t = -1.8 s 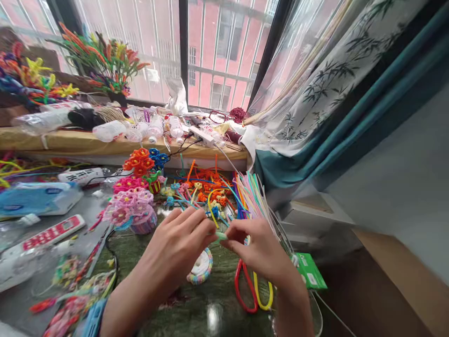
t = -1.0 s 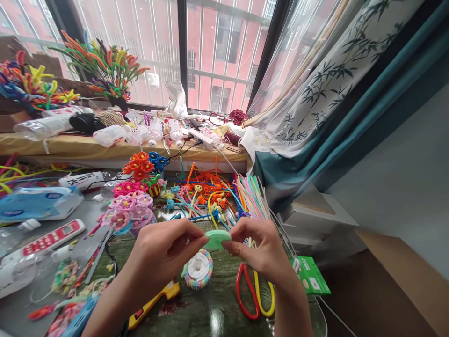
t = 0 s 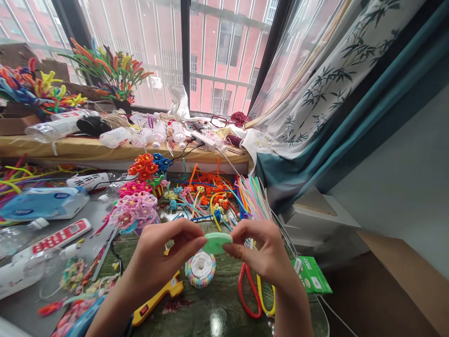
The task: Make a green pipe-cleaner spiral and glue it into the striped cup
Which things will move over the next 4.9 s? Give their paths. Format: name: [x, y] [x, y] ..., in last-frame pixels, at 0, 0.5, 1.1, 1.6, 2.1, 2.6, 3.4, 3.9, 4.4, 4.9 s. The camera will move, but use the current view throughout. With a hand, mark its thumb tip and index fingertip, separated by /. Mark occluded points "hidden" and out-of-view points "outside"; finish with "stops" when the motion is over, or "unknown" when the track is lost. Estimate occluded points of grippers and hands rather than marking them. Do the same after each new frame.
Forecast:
green pipe-cleaner spiral disc: [217, 242] [220, 234] [224, 226] [222, 225] [219, 223] [216, 235] [218, 249] [215, 247] [214, 247] [219, 248]
light green pipe cleaner: hidden hidden hidden hidden hidden [206, 286] [182, 284] [197, 280] [193, 284] [201, 275]
left hand: [204, 238]/[202, 245] [209, 251]/[205, 258] [221, 244]/[213, 248] [214, 241]/[212, 241] [218, 242]/[215, 240] [210, 243]/[206, 249] [207, 243]/[198, 256] [211, 240]/[208, 246] [210, 237]/[203, 247] [210, 244]/[209, 241]
right hand: [219, 250]/[229, 253] [227, 239]/[233, 244] [225, 236]/[225, 239] [220, 234]/[223, 242] [217, 235]/[222, 247] [226, 231]/[222, 232] [207, 235]/[220, 254] [213, 231]/[214, 254] [214, 231]/[212, 253] [221, 234]/[212, 254]

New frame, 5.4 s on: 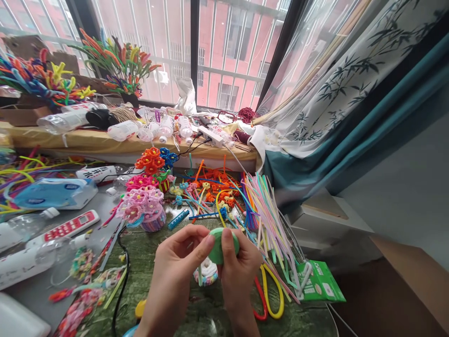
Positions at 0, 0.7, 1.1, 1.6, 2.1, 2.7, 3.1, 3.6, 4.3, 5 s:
green pipe-cleaner spiral disc: [222, 245] [222, 237] [222, 233] [223, 233] [226, 236] [242, 255] [255, 269] [272, 290] stops
light green pipe cleaner: [200, 275] [192, 280] [187, 276] [192, 281] [221, 287] [253, 294] [258, 297] [236, 241] [244, 240] [230, 229]
left hand: [218, 236]/[210, 238] [215, 232]/[211, 233] [218, 229]/[212, 229] [219, 227]/[213, 225] [218, 235]/[216, 234] [227, 248]/[225, 253] [221, 256]/[219, 265] [215, 256]/[214, 256] [220, 265]/[221, 261] [223, 277]/[222, 270]
right hand: [224, 230]/[218, 255] [221, 220]/[218, 247] [222, 216]/[222, 243] [223, 218]/[225, 245] [226, 223]/[229, 248] [224, 246]/[218, 249] [221, 252]/[220, 259] [216, 259]/[211, 258] [219, 252]/[214, 255] [216, 255]/[213, 260]

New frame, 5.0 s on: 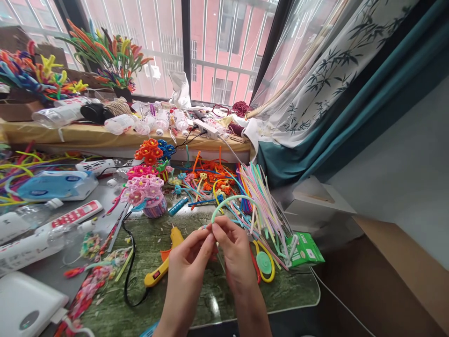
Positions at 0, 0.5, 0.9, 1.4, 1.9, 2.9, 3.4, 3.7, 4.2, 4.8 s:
light green pipe cleaner: [224, 203] [239, 208] [281, 216] [265, 213] [182, 229] [228, 223] [266, 231] [278, 227] [297, 228] [270, 212]
scissors with red and yellow handles: [258, 251] [258, 251] [258, 251] [258, 251] [258, 251] [258, 251] [258, 245] [257, 244] [265, 237] [256, 197]
left hand: [219, 239]/[219, 237] [169, 262]/[172, 256] [183, 266]/[186, 261] [189, 264]/[195, 259] [187, 260]/[190, 269] [211, 256]/[217, 257] unknown
right hand: [213, 224]/[210, 229] [238, 237]/[236, 240] [277, 252]/[275, 253] [265, 251]/[262, 254] [196, 276]/[191, 284] [239, 256]/[233, 263] [269, 254]/[263, 256] [279, 258]/[273, 257] [296, 262]/[290, 263] [267, 246]/[259, 248]

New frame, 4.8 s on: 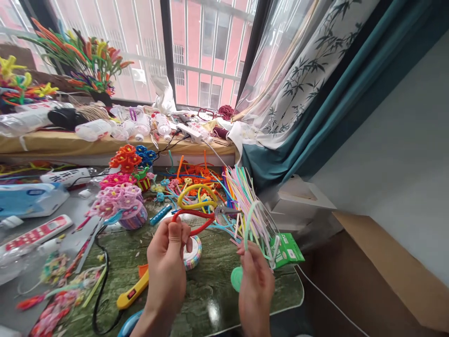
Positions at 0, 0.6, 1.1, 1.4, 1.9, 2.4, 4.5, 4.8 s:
light green pipe cleaner: [249, 217] [219, 196] [208, 195] [190, 192] [222, 171] [203, 180] [200, 228] [199, 229]
scissors with red and yellow handles: [207, 211] [204, 222] [206, 226] [185, 221] [172, 229] [187, 243] hidden hidden
left hand: [181, 220]/[186, 232] [168, 245]/[176, 254] [179, 243]/[187, 224] [185, 226]/[180, 220] [172, 254]/[171, 235] [195, 254]/[183, 265] unknown
right hand: [245, 253]/[239, 255] [220, 227]/[213, 230] [214, 228]/[206, 232] [203, 228]/[195, 234] [227, 201]/[221, 207] [221, 205]/[216, 211] [219, 251]/[214, 262] [215, 254]/[212, 265]

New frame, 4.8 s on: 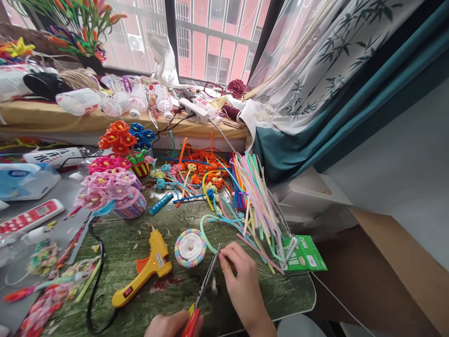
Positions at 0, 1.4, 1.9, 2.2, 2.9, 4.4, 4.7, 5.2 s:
light green pipe cleaner: [203, 225] [175, 226] [173, 222] [217, 200] [180, 266] [158, 269] [158, 272] [164, 268]
scissors with red and yellow handles: hidden hidden hidden hidden [209, 276] [186, 298] stops
right hand: [221, 254]/[217, 266] [198, 219]/[199, 225] [188, 202]/[193, 199] [243, 190]/[243, 203] [222, 242]/[222, 254] [183, 244]/[178, 231] [179, 243]/[172, 243] [177, 243]/[175, 252]

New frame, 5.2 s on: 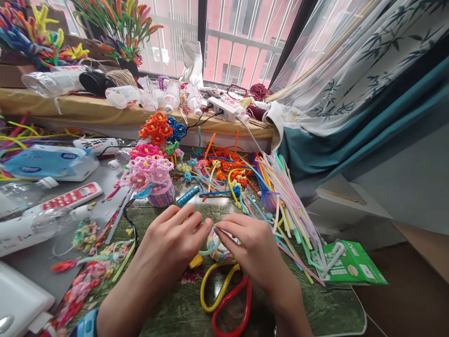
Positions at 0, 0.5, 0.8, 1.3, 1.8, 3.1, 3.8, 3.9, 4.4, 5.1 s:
green pipe-cleaner spiral disc: hidden hidden hidden [281, 282] [282, 296] [241, 242] [219, 244] stops
light green pipe cleaner: [208, 251] [211, 251] [229, 243] [281, 232] [277, 231] [256, 233] [237, 236] [236, 236] [235, 235] [234, 232]
left hand: [199, 224]/[208, 228] [208, 226]/[212, 232] [203, 231]/[215, 221] [275, 297]/[270, 274] [277, 292]/[280, 280] [230, 270]/[254, 261] [240, 250]/[226, 247] [240, 253]/[227, 249] [228, 234]/[221, 263] [222, 234]/[222, 254]
right hand: [218, 229]/[214, 238] [217, 230]/[219, 245] [241, 227]/[239, 242] [297, 234]/[295, 246] [288, 232]/[287, 245] [258, 239]/[256, 248] [239, 243]/[240, 257] [238, 244]/[239, 257] [237, 242]/[237, 257] [241, 240]/[234, 250]

